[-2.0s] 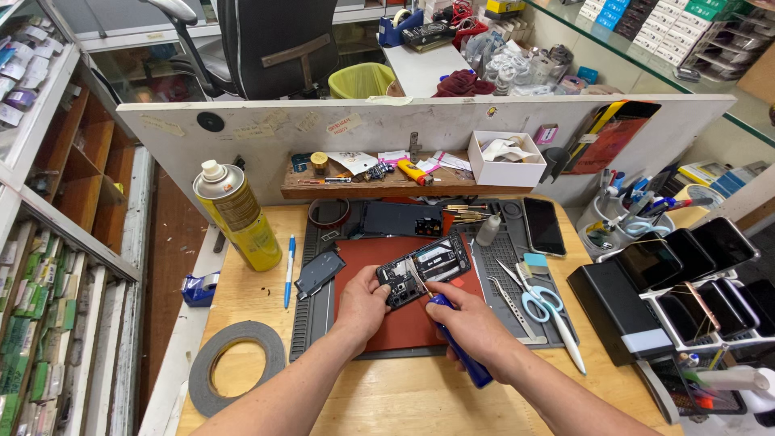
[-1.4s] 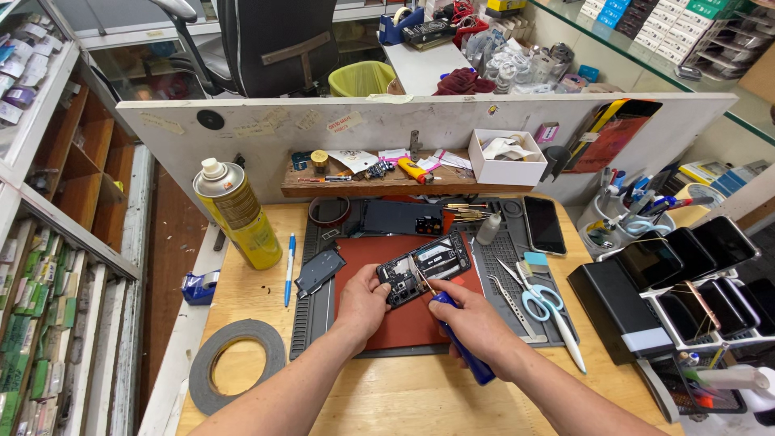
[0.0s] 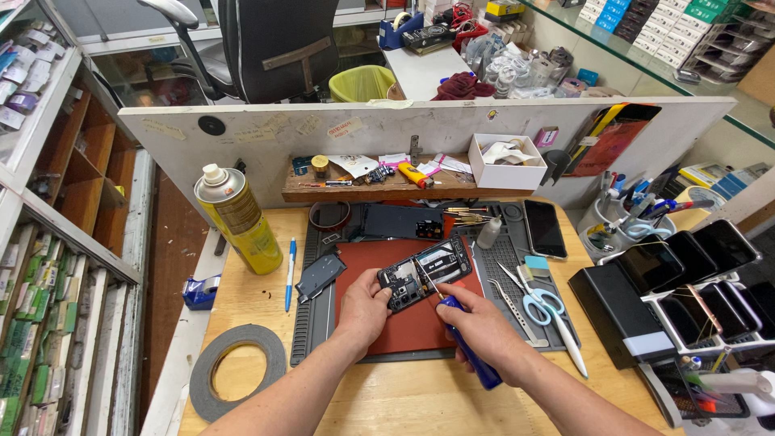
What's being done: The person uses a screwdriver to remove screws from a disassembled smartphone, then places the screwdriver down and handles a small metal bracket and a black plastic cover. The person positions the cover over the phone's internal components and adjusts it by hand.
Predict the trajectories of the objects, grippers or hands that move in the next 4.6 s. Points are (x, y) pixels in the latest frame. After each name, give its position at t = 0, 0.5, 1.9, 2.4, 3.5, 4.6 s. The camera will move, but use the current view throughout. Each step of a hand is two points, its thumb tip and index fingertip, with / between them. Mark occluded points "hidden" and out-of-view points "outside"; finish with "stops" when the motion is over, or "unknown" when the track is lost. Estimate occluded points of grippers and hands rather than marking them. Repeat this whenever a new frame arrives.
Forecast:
blue electric screwdriver: (467, 340) (467, 337) (456, 357) (459, 352) (476, 344) (472, 345)
right hand: (441, 310)/(437, 286) (441, 303)/(439, 284) (428, 327)/(420, 300) (430, 321)/(423, 297) (445, 309)/(440, 290) (442, 320)/(432, 295)

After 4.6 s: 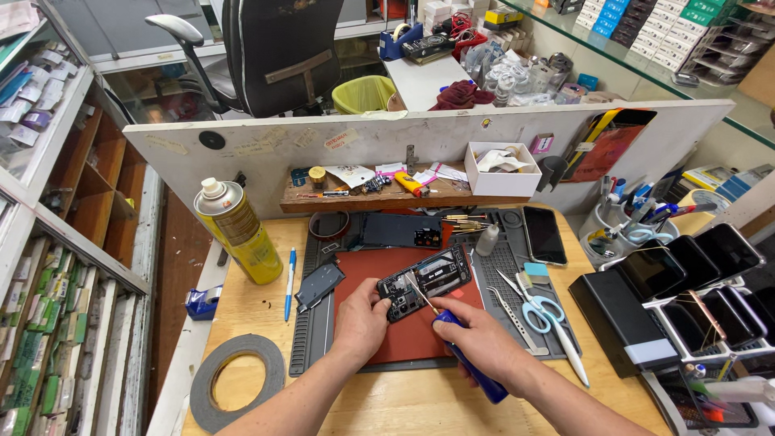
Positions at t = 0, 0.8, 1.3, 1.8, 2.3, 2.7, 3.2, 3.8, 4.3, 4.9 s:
blue electric screwdriver: (469, 354) (477, 348) (482, 343) (481, 343) (484, 342) (486, 336) (489, 334) (497, 326) (502, 323) (514, 329)
right hand: (438, 328)/(429, 303) (449, 319)/(442, 296) (450, 313)/(445, 291) (450, 314)/(444, 291) (454, 308)/(451, 286) (457, 303)/(455, 283) (461, 300)/(458, 282) (469, 293)/(464, 278) (477, 288)/(471, 272) (494, 292)/(493, 277)

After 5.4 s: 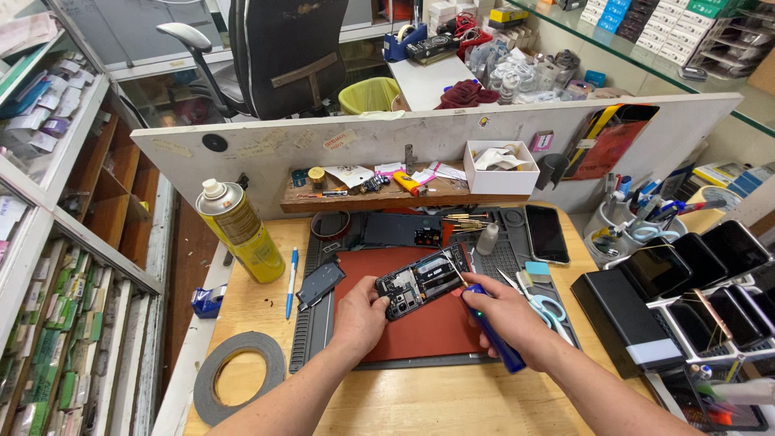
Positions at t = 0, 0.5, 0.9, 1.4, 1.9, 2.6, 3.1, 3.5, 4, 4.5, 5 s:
disassembled smartphone frame: (421, 282) (448, 281) (439, 276) (402, 268) (408, 276) (440, 277) (438, 278) (433, 281) (434, 283) (438, 286) (424, 282)
blue electric screwdriver: (493, 326) (486, 330) (476, 335) (471, 341) (485, 338) (481, 327) (478, 329) (478, 330) (490, 335) stops
left hand: (385, 300)/(385, 290) (388, 297)/(387, 287) (387, 294)/(386, 282) (388, 299)/(388, 292) (384, 309)/(374, 301) (447, 313)/(415, 277) (448, 315)/(412, 280) (449, 315)/(413, 278) (449, 319)/(414, 280) (452, 317)/(415, 278) (421, 251)/(437, 265)
right hand: (468, 297)/(463, 277) (459, 303)/(450, 282) (450, 307)/(443, 285) (451, 300)/(449, 285) (459, 303)/(458, 290) (458, 299)/(457, 281) (456, 302)/(454, 283) (455, 301)/(453, 284) (466, 307)/(465, 290) (467, 307)/(461, 291) (466, 285)/(458, 280)

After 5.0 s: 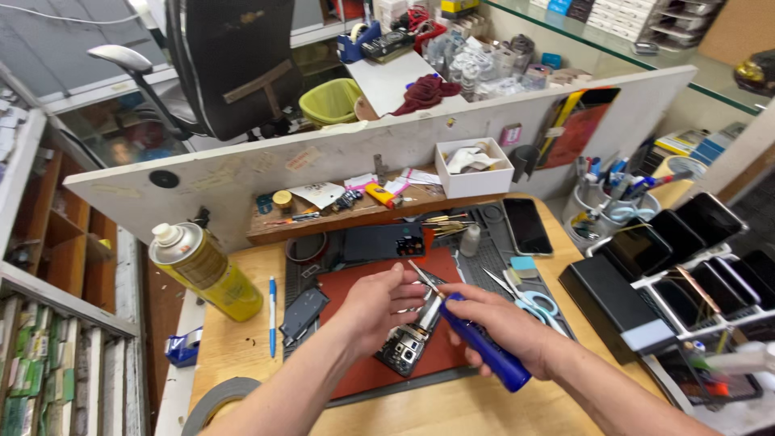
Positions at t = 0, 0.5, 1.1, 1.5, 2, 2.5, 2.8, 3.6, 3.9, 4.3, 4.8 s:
blue electric screwdriver: (481, 343) (424, 346) (419, 341) (413, 350) (401, 349) (375, 349) (363, 358) (380, 357) (381, 357) (387, 365) (411, 345)
curved metal tweezers: (481, 308) (481, 308) (481, 308) (481, 308) (481, 308) (482, 302) (467, 284) (450, 279) (455, 278) (447, 276) (459, 260)
left hand: (397, 267)/(414, 278) (362, 265)/(370, 265) (365, 262)/(375, 264) (366, 259)/(376, 261) (386, 273)/(404, 279) (381, 271)/(392, 280) (396, 274)/(401, 284) (422, 276)/(425, 285) (422, 276)/(427, 284) (442, 283)/(437, 298) (446, 293)/(444, 289)
right hand: (447, 301)/(438, 293) (393, 307)/(390, 317) (393, 301)/(396, 317) (380, 310)/(384, 326) (390, 325)/(393, 294) (488, 317)/(492, 304) (473, 300)/(474, 289) (450, 270)/(439, 278) (455, 265)/(439, 272) (451, 275)/(445, 288) (460, 263)/(453, 267)

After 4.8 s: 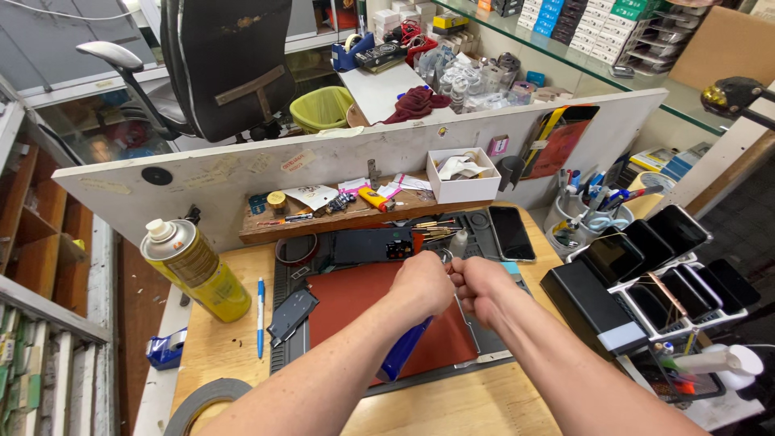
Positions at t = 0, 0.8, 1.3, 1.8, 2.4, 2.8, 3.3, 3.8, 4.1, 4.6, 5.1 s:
disassembled smartphone frame: (398, 320) (398, 320) (398, 320) (398, 320) (398, 320) (398, 320) (398, 320) (398, 320) (398, 320) (306, 353) (407, 331)
blue electric screwdriver: (404, 345) (346, 345) (420, 342) (413, 345) (413, 367) (392, 370) (408, 370) (388, 360) (395, 352) (456, 348) (450, 351)
curved metal tweezers: (453, 262) (470, 247) (455, 285) (477, 304) (481, 285) hidden hidden hidden hidden hidden hidden
left hand: (439, 294)/(437, 291) (414, 282)/(407, 291) (446, 266)/(442, 270) (448, 274)/(440, 278) (445, 284)/(441, 291) (387, 285)/(388, 299) (268, 282)/(272, 284) (246, 326)/(241, 326) (244, 325)/(248, 318) (370, 337)/(345, 312) (408, 345)/(377, 319)
right hand: (452, 266)/(446, 269) (484, 258)/(474, 261) (446, 286)/(449, 264) (452, 287)/(451, 285) (486, 292)/(484, 289) (486, 285)/(494, 274) (371, 374)/(361, 344) (347, 333)/(357, 325) (354, 328)/(373, 328) (427, 317)/(429, 305) (419, 325)/(414, 296)

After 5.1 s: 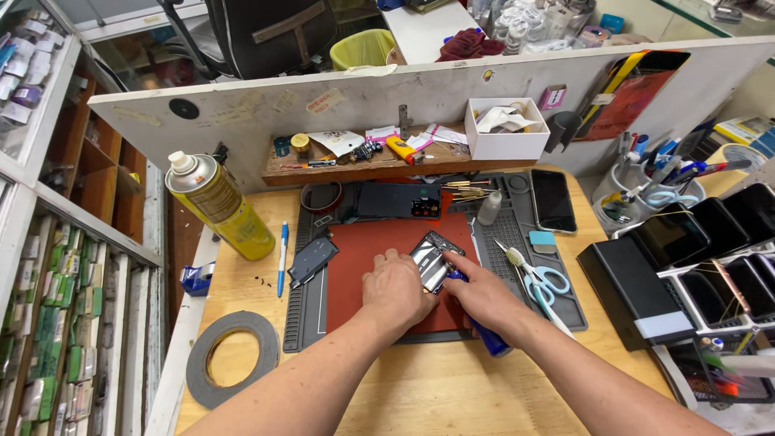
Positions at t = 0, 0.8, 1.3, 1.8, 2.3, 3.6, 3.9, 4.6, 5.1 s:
blue electric screwdriver: (476, 311) (466, 320) (462, 322) (462, 323) (469, 328) (467, 315) (465, 312) (473, 322) (481, 329)
right hand: (446, 281)/(444, 253) (444, 287)/(447, 257) (442, 290)/(447, 258) (442, 289)/(446, 258) (442, 294)/(447, 264) (442, 284)/(443, 254) (440, 282)/(441, 254) (450, 289)/(452, 261) (455, 294)/(462, 266)

